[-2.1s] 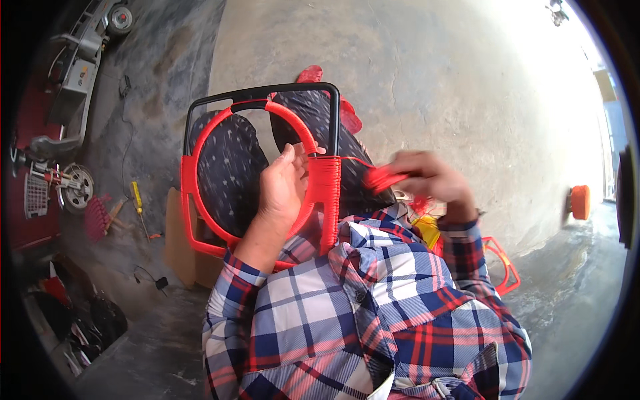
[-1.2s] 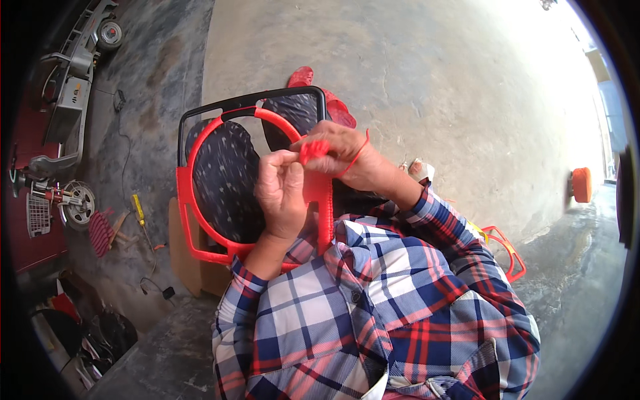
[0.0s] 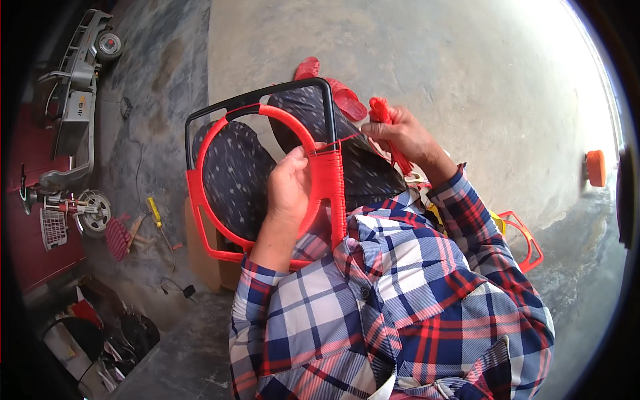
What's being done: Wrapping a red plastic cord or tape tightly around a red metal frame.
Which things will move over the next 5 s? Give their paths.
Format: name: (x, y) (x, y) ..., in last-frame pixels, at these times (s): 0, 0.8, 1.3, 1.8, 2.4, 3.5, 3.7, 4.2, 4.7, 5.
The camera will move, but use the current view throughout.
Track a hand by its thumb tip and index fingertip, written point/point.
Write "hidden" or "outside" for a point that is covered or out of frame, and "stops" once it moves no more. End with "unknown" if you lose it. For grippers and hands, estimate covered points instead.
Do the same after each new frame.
bundle of red plastic cord: (387, 133) (363, 109) (276, 144) (339, 137) (489, 113) (496, 111) (364, 181) (304, 143) (424, 133) (443, 112)
left hand: (301, 160)/(319, 143) (290, 154)/(303, 140) (310, 164)/(310, 145) (315, 157)/(312, 143) (306, 155)/(307, 135) (293, 144)/(309, 142) (304, 148)/(315, 141) (290, 151)/(297, 155) (279, 143)/(292, 132) (285, 141)/(308, 130)
right hand: (364, 131)/(371, 139) (356, 119)/(353, 97) (339, 157)/(335, 136) (359, 143)/(355, 133) (501, 86)/(482, 76) (500, 94)/(487, 81) (370, 184)/(350, 165) (321, 145)/(311, 110) (437, 121)/(427, 119) (437, 90)/(433, 89)

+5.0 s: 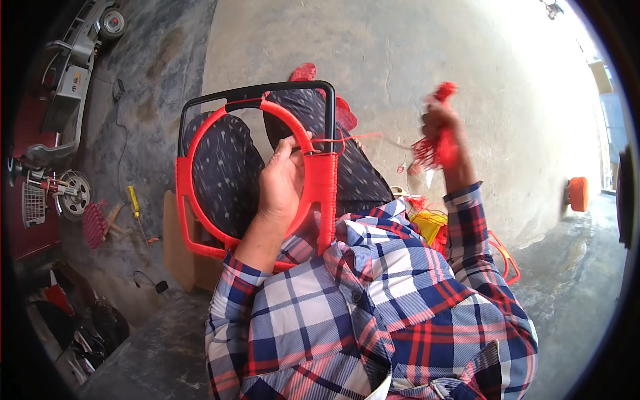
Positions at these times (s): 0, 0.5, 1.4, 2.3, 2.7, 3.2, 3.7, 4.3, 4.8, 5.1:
red and black metal frame with ring: (255, 172) (254, 172) (258, 168) (258, 167) (273, 149) (264, 155) (258, 159) (259, 162) (267, 158) (268, 159)
bundle of red plastic cord: (439, 130) (442, 139) (404, 174) (357, 191) (403, 175) (377, 180) (340, 111) (279, 135) (414, 159) (503, 184)
left hand: (282, 140)/(306, 132) (288, 158)/(305, 144) (299, 159)/(315, 147) (303, 154)/(313, 145) (322, 144)/(333, 135) (308, 159)/(324, 148) (292, 146)/(308, 134) (315, 164)/(319, 141) (325, 162)/(336, 142) (322, 158)/(333, 140)
right hand: (436, 108)/(431, 107) (433, 117)/(432, 122) (389, 166)/(391, 170) (332, 183)/(328, 174) (386, 152)/(379, 154) (358, 168)/(362, 175) (357, 120)/(349, 105) (346, 169)/(346, 149) (454, 169)/(447, 161) (524, 141)/(512, 134)

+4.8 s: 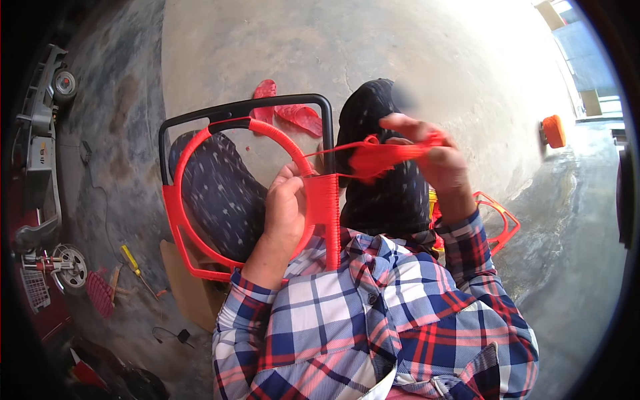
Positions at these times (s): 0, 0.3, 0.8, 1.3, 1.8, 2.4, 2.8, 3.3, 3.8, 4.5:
bundle of red plastic cord: (388, 155) (478, 154) (405, 174) (417, 177) (449, 133) (319, 163) (328, 147) (436, 121) (367, 185) (376, 179)
left hand: (304, 179)/(310, 157) (300, 176)/(306, 156) (286, 173)/(294, 173) (319, 184)/(316, 171) (292, 169)/(302, 164) (278, 168)/(281, 170) (282, 175)/(286, 181) (274, 165)/(286, 156) (287, 185)/(301, 164) (292, 179)/(304, 170)
right hand: (428, 154)/(419, 148) (488, 108)/(475, 104) (395, 160)/(394, 153) (418, 157)/(416, 151) (458, 132)/(447, 110) (337, 147)/(341, 104) (332, 157)/(331, 152) (449, 104)/(439, 97) (352, 166)/(348, 172) (364, 160)/(367, 171)

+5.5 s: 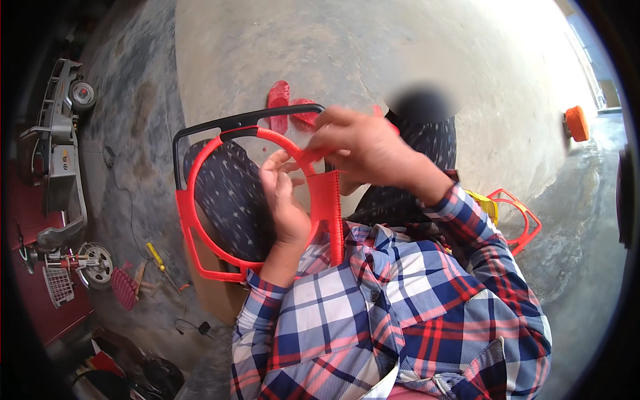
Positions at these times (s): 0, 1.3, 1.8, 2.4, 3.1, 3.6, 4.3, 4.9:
bundle of red plastic cord: (325, 148) (392, 134) (292, 163) (371, 156) (408, 140) (369, 172) (383, 167) (524, 139)
left hand: (286, 173)/(289, 157) (304, 172)/(301, 154) (303, 177)/(301, 177) (293, 171)/(294, 174) (296, 171)/(302, 170) (303, 176)/(312, 171) (330, 184)/(321, 165) (308, 177)/(323, 167)
right hand: (338, 158)/(319, 147) (410, 105)/(396, 101) (303, 158)/(307, 155) (365, 161)/(351, 155) (408, 117)/(397, 126) (358, 168)/(354, 167) (381, 168)/(369, 161) (540, 119)/(535, 123)

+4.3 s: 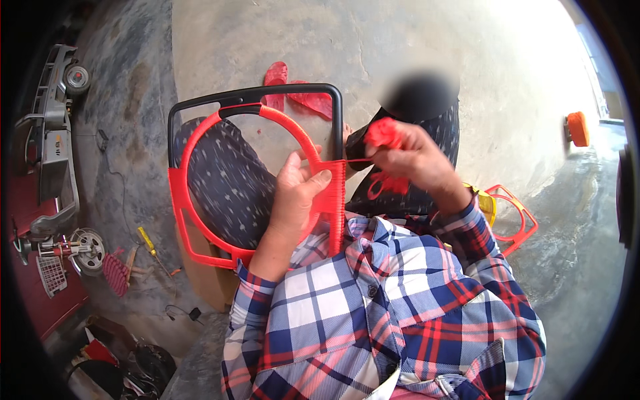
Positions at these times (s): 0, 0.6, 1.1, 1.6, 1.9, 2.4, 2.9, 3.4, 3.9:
bundle of red plastic cord: (387, 155) (529, 137) (363, 154) (368, 157) (368, 158) (367, 160) (389, 152) (346, 166) (278, 159)
left hand: (328, 170)/(319, 149) (305, 162)/(322, 152) (305, 167)/(323, 156) (305, 171)/(323, 158) (306, 171)/(323, 158) (304, 169)/(321, 159) (301, 166)/(319, 156) (304, 164)/(318, 155) (305, 167)/(300, 162)
right hand: (384, 156)/(372, 148) (546, 120)/(541, 124) (349, 160)/(345, 163) (354, 161)/(356, 172) (353, 163)/(356, 174) (352, 166)/(358, 177) (379, 142)/(370, 132) (335, 177)/(327, 150) (321, 170)/(307, 136)

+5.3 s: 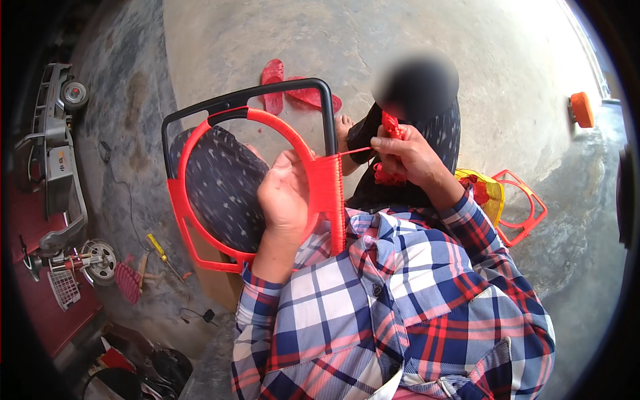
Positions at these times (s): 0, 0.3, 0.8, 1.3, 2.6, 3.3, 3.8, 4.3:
red and black metal frame with ring: (254, 179) (252, 179) (254, 180) (255, 179) (253, 178) (242, 183) stops
bundle of red plastic cord: (390, 148) (389, 142) (352, 97) (302, 88) (364, 169) (346, 185) (312, 126) (316, 101)
left hand: (282, 163)/(303, 151) (274, 154)/(296, 143) (276, 157)/(277, 123) (280, 147)/(303, 120) (320, 145)/(320, 145) (307, 150)/(306, 155) (318, 153)/(323, 154) (320, 140)/(326, 141)
right hand: (374, 142)/(387, 154) (376, 127)/(374, 121) (317, 122)/(308, 110) (337, 142)/(340, 127) (367, 172)/(356, 163) (362, 180)/(350, 163) (331, 136)/(311, 78) (323, 105)/(318, 90)

